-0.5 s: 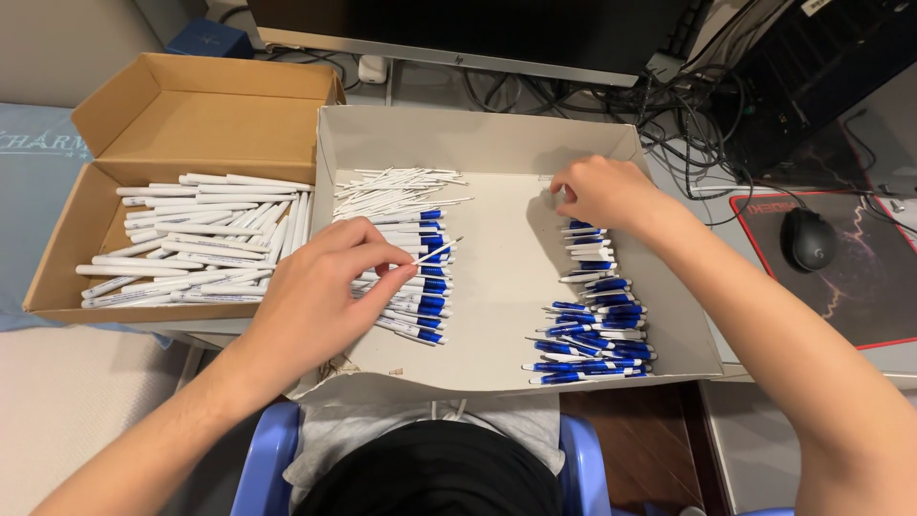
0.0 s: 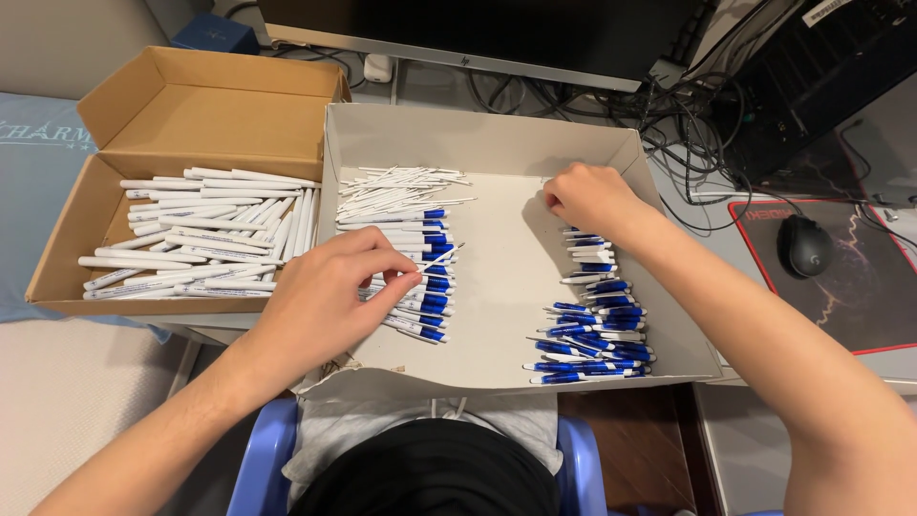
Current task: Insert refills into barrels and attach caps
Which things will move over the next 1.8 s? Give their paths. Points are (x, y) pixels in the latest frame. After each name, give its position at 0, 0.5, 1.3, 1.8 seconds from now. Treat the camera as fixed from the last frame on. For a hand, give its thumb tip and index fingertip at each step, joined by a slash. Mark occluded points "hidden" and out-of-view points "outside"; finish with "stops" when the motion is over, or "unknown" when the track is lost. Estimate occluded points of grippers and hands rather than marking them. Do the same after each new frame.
thin white pen refill: (436, 259) (438, 261) (475, 286) (477, 296)
left hand: (412, 275)/(413, 284) (407, 277)/(416, 282) (437, 294)/(449, 299) (452, 299)/(461, 309)
right hand: (566, 201)/(560, 213) (574, 191)/(567, 190) (534, 278)/(519, 280) (501, 293)/(490, 297)

